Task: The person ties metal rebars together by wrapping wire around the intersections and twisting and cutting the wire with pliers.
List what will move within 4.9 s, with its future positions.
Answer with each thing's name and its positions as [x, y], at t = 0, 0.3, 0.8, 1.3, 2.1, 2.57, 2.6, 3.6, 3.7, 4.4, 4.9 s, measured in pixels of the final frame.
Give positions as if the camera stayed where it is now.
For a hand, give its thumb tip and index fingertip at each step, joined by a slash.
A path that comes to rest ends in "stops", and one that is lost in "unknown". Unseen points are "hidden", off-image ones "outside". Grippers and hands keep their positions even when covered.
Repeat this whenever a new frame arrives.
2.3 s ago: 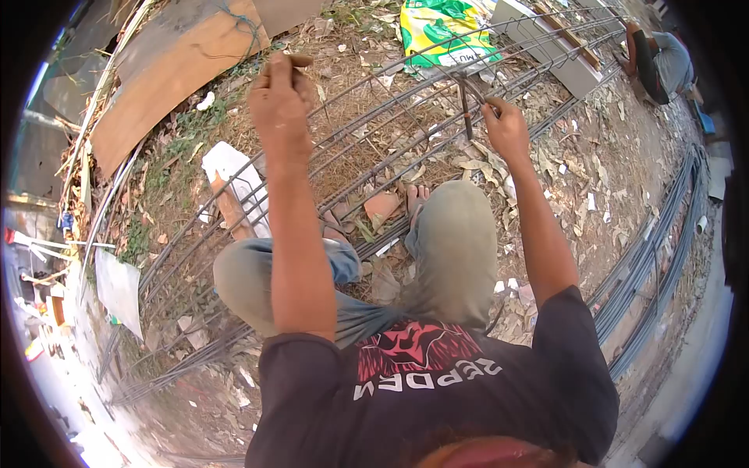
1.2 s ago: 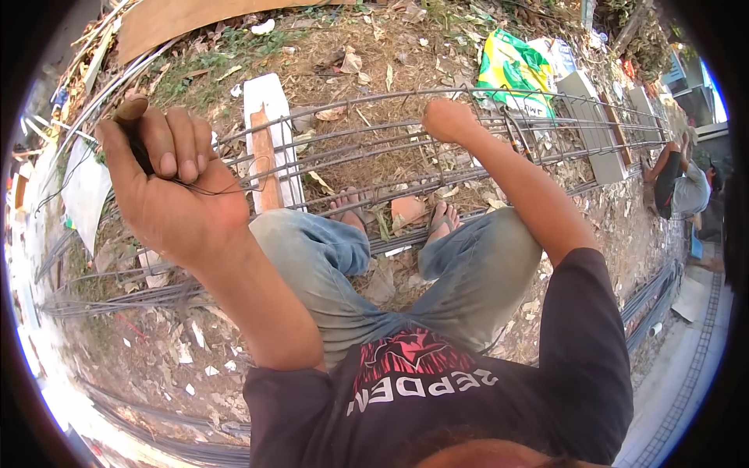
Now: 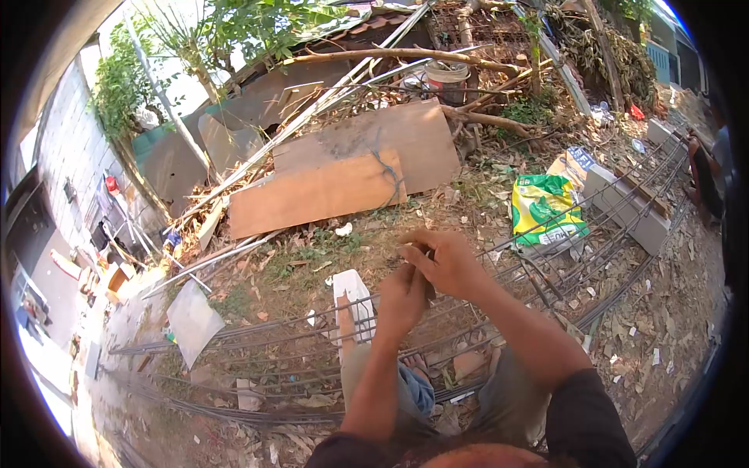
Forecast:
thin dark tie wire: [410, 260] [438, 256] [448, 239] [387, 267] [432, 250] [444, 254] [445, 253] [458, 235] [475, 210] [417, 272] [400, 280]
left hand: [421, 265]/[429, 280] [461, 268]/[466, 277] [444, 243]/[439, 236] [369, 254]/[380, 264] [135, 460]/[76, 349] outside/[440, 395] outside/[441, 394] outside/[274, 430] [148, 434]/[102, 346] [409, 279]/[412, 276] [384, 271]/[393, 277]
right hand: [409, 246]/[408, 243] [443, 249]/[439, 243] [462, 245]/[457, 239] [407, 280]/[396, 271] [440, 255]/[437, 250] [455, 257]/[449, 254] [455, 257]/[450, 254] [467, 239]/[462, 234] [484, 215]/[479, 209] [442, 282]/[424, 271] [426, 282]/[408, 275]

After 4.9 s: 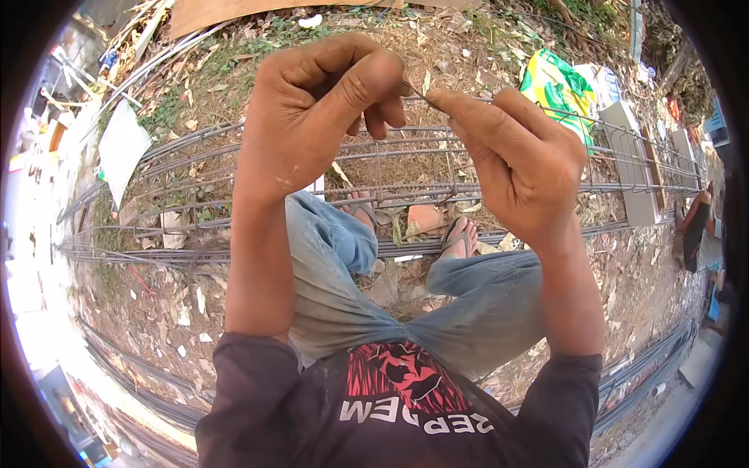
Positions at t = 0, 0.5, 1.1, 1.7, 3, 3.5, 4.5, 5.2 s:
thin dark tie wire: [420, 95] [404, 67] [516, 77] [517, 81] [382, 90] [366, 93] [368, 85] [368, 85]
left hand: [395, 60]/[403, 83] [332, 37]/[347, 59] [386, 208]/[384, 221] [365, 188]/[358, 195] [367, 103]/[374, 90] [367, 99]/[362, 108] [370, 91]/[370, 93] [369, 89]/[368, 92]
right hand: [467, 120]/[442, 91] [461, 86]/[433, 67] [537, 92]/[525, 76] [538, 96]/[527, 77] [410, 87]/[408, 89] [381, 99]/[381, 99] [377, 82]/[377, 82] [373, 83]/[375, 83]

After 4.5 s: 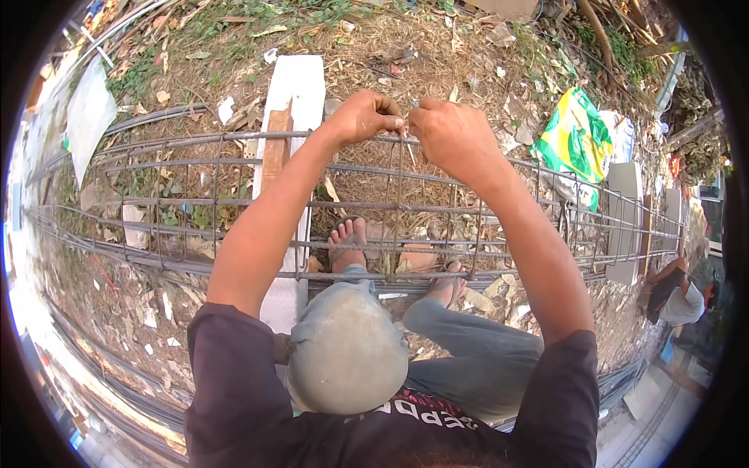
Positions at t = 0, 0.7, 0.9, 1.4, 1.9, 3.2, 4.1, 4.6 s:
pliers with black and orange handles: [560, 232] [560, 232] [560, 232] [560, 232] [560, 232] [560, 232] [553, 226] [570, 198]
left hand: [401, 125]/[399, 126] [400, 122]/[396, 124] [399, 125]/[394, 125] [403, 122]/[398, 124] [404, 125]/[399, 125] [409, 137]/[397, 133] [403, 136]/[392, 126] [392, 95]/[388, 80]
right hand: [421, 129]/[419, 127] [407, 115]/[407, 111] [407, 133]/[411, 133] [430, 130]/[431, 124] [424, 179]/[427, 169] [411, 117]/[410, 119] [549, 267]/[567, 260] [571, 232]/[571, 243]

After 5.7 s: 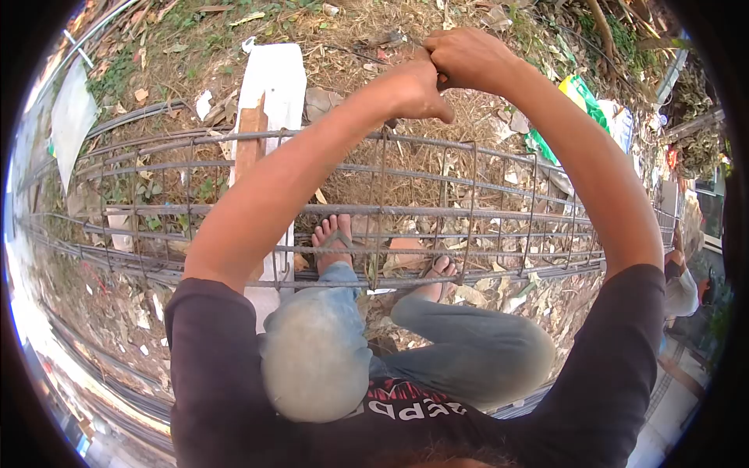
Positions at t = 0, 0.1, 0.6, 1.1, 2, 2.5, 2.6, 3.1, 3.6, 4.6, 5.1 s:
pliers with black and orange handles: [438, 77] [439, 77] [421, 66] [422, 71] [435, 67] [420, 49] [418, 53] [437, 73] [445, 78] [440, 72] [396, 93]
left hand: [450, 114]/[434, 71] [453, 110]/[428, 77] [456, 72]/[450, 93] [450, 105]/[438, 96] [425, 78]/[429, 92] [433, 72]/[424, 83] [438, 70]/[432, 88] [447, 76]/[430, 82] [378, 40]/[396, 53] [369, 35]/[380, 39] [401, 66]/[398, 73]
right hand: [439, 81]/[439, 67] [447, 87]/[446, 73] [490, 19]/[445, 17] [473, 16]/[447, 9] [478, 23]/[440, 13] outside/[425, 14] outside/[435, 7] [462, 25]/[440, 17] [474, 39]/[454, 38] [438, 17]/[423, 21] [376, 53]/[381, 61]

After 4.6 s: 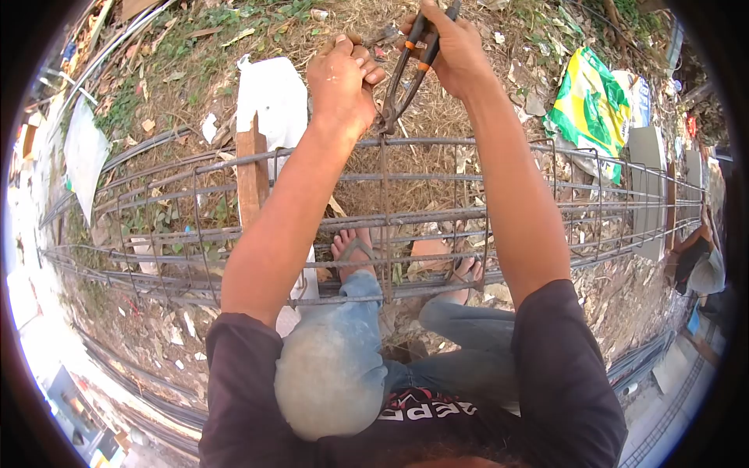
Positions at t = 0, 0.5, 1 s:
pliers with black and orange handles: [410, 70] [391, 96] [393, 78]
left hand: [346, 38]/[358, 41] [391, 64]/[390, 72] [413, 66]/[409, 70]
right hand: [420, 5]/[407, 12] [370, 53]/[378, 60] outside/[399, 6]

